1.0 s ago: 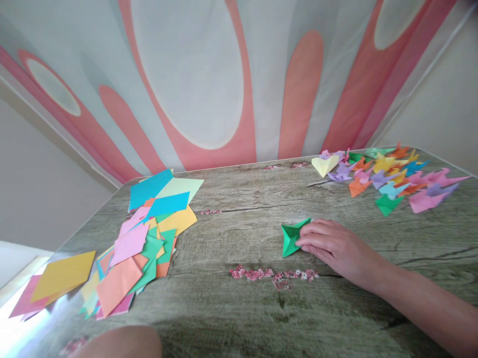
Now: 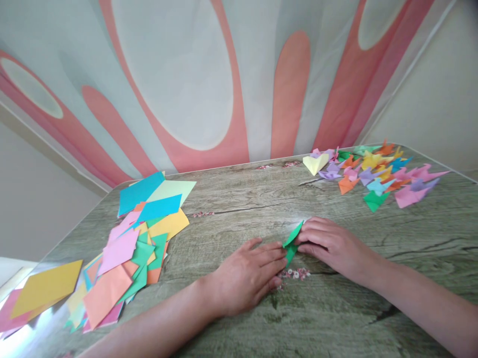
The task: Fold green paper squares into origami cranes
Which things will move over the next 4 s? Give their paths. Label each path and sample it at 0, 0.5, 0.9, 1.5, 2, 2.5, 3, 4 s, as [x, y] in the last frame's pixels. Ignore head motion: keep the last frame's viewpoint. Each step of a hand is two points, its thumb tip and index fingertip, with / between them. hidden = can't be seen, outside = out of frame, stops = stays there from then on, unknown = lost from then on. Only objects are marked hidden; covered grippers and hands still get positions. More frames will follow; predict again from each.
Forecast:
left hand: [281, 283]/[292, 266] [281, 282]/[294, 267] [279, 281]/[296, 267] [276, 276]/[297, 262] stops
right hand: [300, 248]/[297, 248] [294, 243]/[293, 241] [292, 245]/[291, 240] [292, 245]/[291, 238] [293, 242]/[292, 239] [296, 240]/[294, 242] stops

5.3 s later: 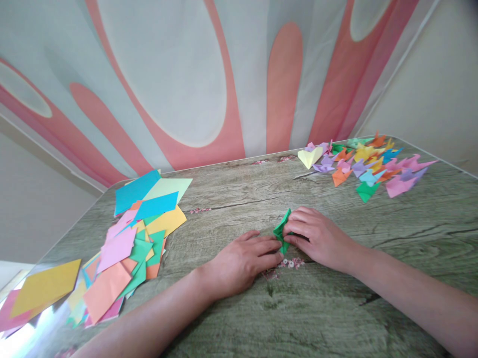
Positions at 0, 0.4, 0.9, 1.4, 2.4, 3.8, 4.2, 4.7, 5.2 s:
partly folded green origami paper: [282, 231] [281, 230] [281, 230] [284, 231] [288, 210] [290, 225] [290, 222] [284, 219] [284, 223]
left hand: [269, 265]/[286, 262] [269, 264]/[291, 250] [271, 263]/[292, 253] [268, 264]/[288, 261] [282, 213]/[278, 216] [287, 225]/[282, 231] [286, 221]/[281, 227] [277, 220]/[274, 224] [281, 223]/[281, 226]
right hand: [286, 237]/[287, 239] [286, 238]/[288, 242] [287, 238]/[288, 242] [291, 233]/[288, 229] [307, 214]/[301, 214] [297, 238]/[287, 233] [300, 232]/[289, 226] [300, 228]/[294, 225] [299, 228]/[298, 228]

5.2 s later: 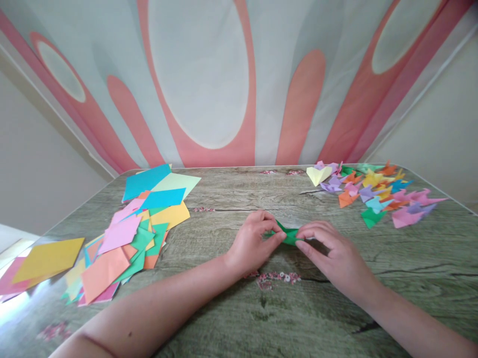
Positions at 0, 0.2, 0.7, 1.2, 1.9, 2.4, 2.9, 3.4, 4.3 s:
partly folded green origami paper: [287, 235] [287, 241] [290, 243] [288, 244] [289, 246] [290, 243] [287, 238] stops
left hand: [283, 234]/[283, 238] [282, 236]/[280, 242] [289, 244]/[290, 240] [296, 249]/[294, 243] [291, 251]/[291, 247] [291, 251]/[291, 248] [287, 246]/[284, 238] [293, 250]/[287, 247] [292, 244]/[296, 234]
right hand: [301, 243]/[300, 242] [300, 244]/[297, 238] [298, 245]/[295, 238] [298, 245]/[296, 239] [296, 246]/[291, 241] [297, 246]/[295, 248] [304, 241]/[301, 241] [302, 243]/[297, 240] [307, 241]/[296, 231]

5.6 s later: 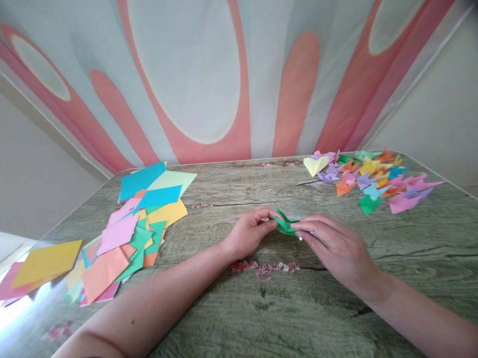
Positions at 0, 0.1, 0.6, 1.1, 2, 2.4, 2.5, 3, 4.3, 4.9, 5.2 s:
partly folded green origami paper: [286, 225] [286, 225] [287, 226] [286, 227] [291, 235] [291, 236] [291, 236] [290, 240] [288, 227] stops
left hand: [280, 223]/[284, 226] [280, 223]/[284, 225] [279, 219]/[279, 221] [282, 223]/[280, 221] [288, 232]/[288, 235] [287, 234]/[285, 237] [286, 235]/[284, 238] [285, 236]/[285, 239] [285, 236]/[281, 212] [286, 227]/[278, 225] [281, 229]/[279, 226]

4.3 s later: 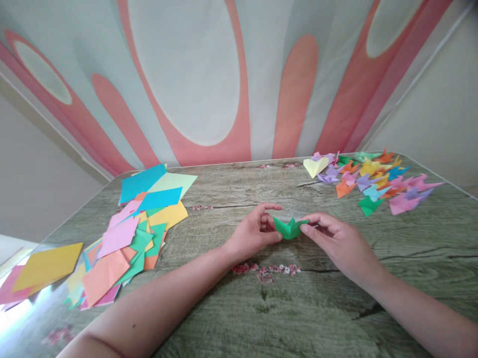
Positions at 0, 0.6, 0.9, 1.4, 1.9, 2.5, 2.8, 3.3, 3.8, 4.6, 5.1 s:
partly folded green origami paper: [289, 229] [289, 234] [291, 232] [290, 240] [290, 237] [288, 237] [289, 238] [286, 240] [285, 240] [287, 228] [288, 232]
left hand: [286, 238]/[282, 213] [287, 229]/[279, 227] [281, 230]/[279, 228] [281, 232]/[286, 236] [286, 240]/[285, 233] [284, 241]/[286, 232] [286, 242]/[287, 233] [283, 240]/[285, 238] [282, 237]/[285, 238] [288, 241]/[292, 221] [294, 239]/[294, 229]
right hand: [303, 228]/[299, 226] [300, 236]/[293, 230] [304, 232]/[295, 226] [301, 239]/[291, 235] [297, 238]/[289, 232] [297, 239]/[290, 234] [295, 243]/[290, 236] [295, 243]/[287, 239] [295, 242]/[288, 242] [297, 243]/[287, 239] [300, 236]/[295, 233]

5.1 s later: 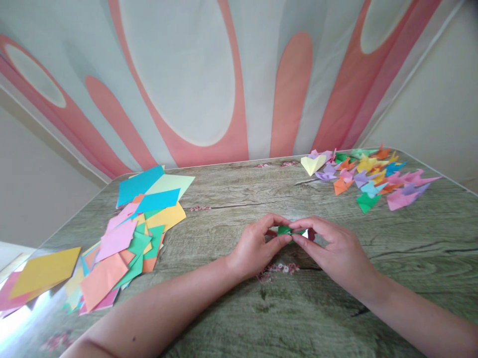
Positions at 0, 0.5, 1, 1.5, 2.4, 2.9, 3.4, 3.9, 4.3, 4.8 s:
partly folded green origami paper: [285, 231] [289, 231] [287, 233] [288, 234] [288, 231] [289, 238] [288, 241] [288, 236] [288, 245] [290, 249]
left hand: [291, 238]/[291, 228] [290, 237]/[288, 230] [285, 234]/[284, 230] [286, 236]/[282, 234] [284, 232]/[280, 234] [291, 232]/[285, 238] [290, 233]/[284, 239] [284, 237]/[284, 237] [281, 232]/[285, 234] [292, 235]/[287, 238]
right hand: [297, 235]/[292, 231] [297, 232]/[294, 225] [297, 232]/[295, 226] [295, 235]/[293, 231] [296, 234]/[298, 235] [296, 235]/[296, 240] [294, 236]/[294, 244] [295, 234]/[295, 238] stops

